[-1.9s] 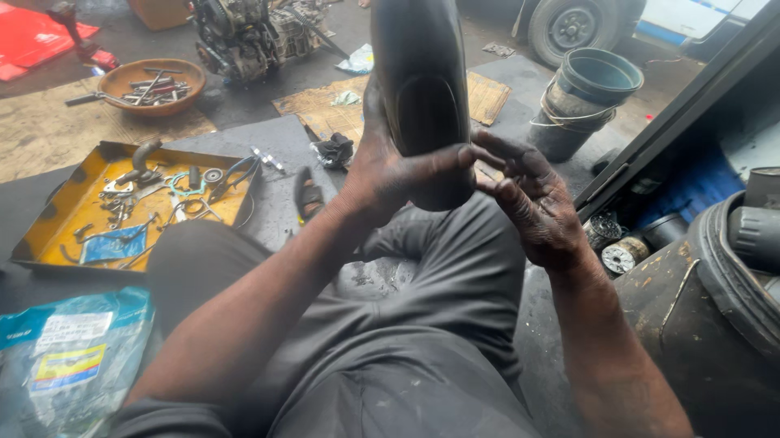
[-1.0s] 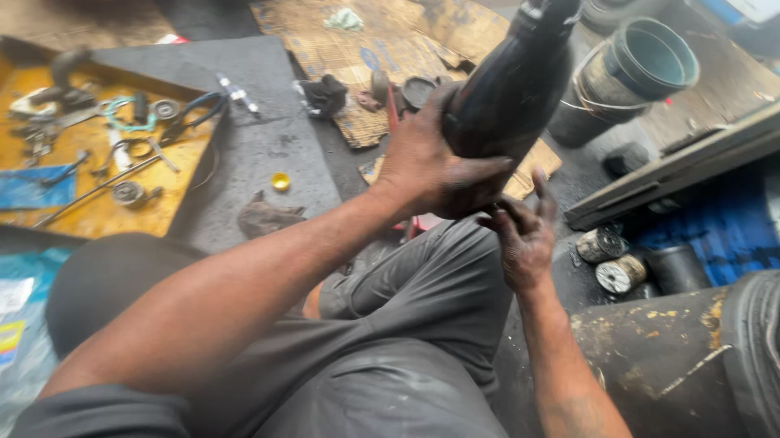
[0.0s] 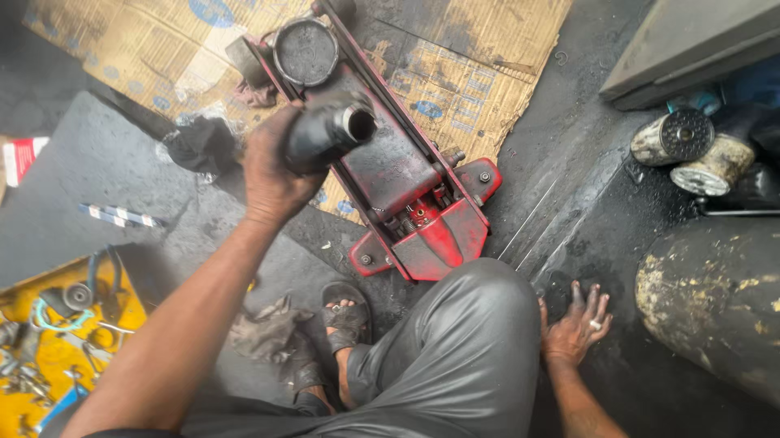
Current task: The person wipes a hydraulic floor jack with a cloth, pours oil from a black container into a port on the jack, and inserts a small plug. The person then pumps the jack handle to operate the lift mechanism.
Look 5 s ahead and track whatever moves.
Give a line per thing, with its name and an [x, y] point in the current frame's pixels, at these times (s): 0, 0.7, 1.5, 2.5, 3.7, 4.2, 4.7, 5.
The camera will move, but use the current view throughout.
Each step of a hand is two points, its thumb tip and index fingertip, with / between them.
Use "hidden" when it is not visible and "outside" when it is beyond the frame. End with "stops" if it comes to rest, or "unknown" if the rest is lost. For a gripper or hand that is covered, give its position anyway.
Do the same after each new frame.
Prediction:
black plastic oil bottle: [319, 136] [364, 162] [362, 159] [368, 151] [364, 157] [378, 127] [353, 143] [358, 154]
left hand: [330, 158]/[295, 106] [346, 180]/[366, 146] [349, 179]/[374, 157] [355, 171]/[377, 153] [357, 164]/[381, 142] [366, 159]/[362, 102] [347, 175]/[327, 106] [341, 188]/[325, 113]
right hand: [540, 300]/[577, 284] [533, 318]/[579, 302] [532, 313]/[578, 298] [511, 318]/[576, 312] [460, 344]/[482, 306] [463, 344]/[483, 302] [466, 339]/[482, 308] [472, 328]/[485, 311]

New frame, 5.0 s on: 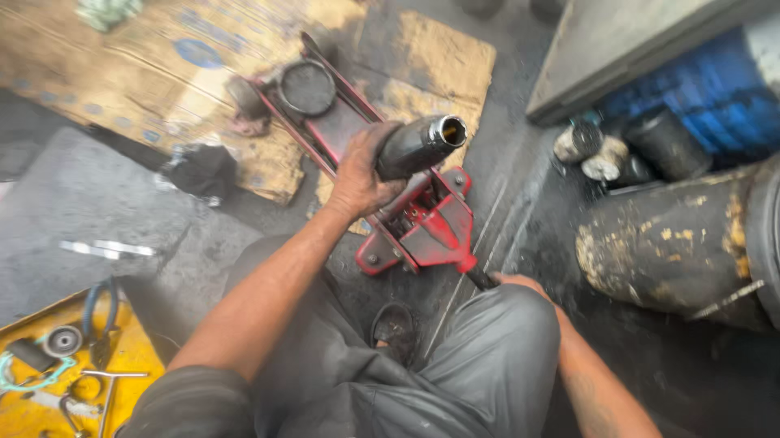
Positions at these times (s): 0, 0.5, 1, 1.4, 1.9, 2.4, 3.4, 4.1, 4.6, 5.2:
black plastic oil bottle: [412, 148] [424, 121] [411, 157] [430, 191] [437, 166] [452, 156] [438, 158] stops
left hand: [398, 178]/[390, 123] [418, 157]/[411, 96] [404, 185]/[402, 129] [403, 210]/[421, 157] [409, 193]/[417, 142] [373, 170]/[372, 154] [343, 161]/[339, 150] stops
right hand: [487, 292]/[492, 279] [493, 299]/[501, 294] [544, 253]/[538, 247] [470, 154]/[433, 182] [469, 152]/[438, 156] [472, 144]/[453, 141] [452, 147]/[444, 142] [448, 149]/[450, 129] stops

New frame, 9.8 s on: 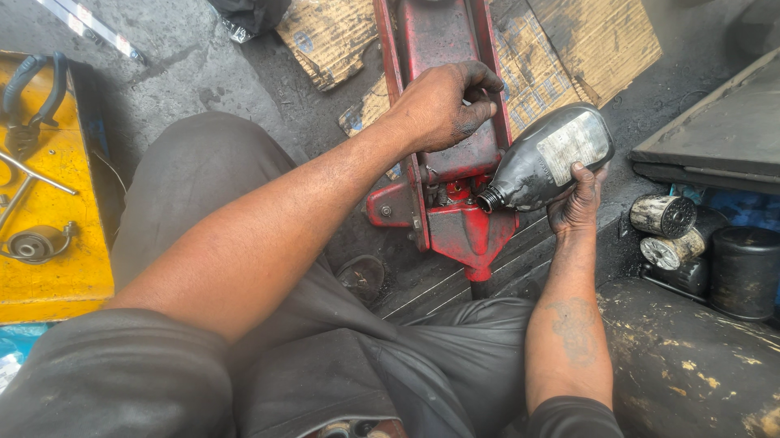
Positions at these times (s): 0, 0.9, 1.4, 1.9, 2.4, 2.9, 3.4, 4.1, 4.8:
left hand: [489, 108]/[494, 84] [489, 107]/[494, 81] [488, 107]/[494, 80] [489, 104]/[497, 76] [492, 102]/[494, 71] [493, 104]/[499, 71] stops

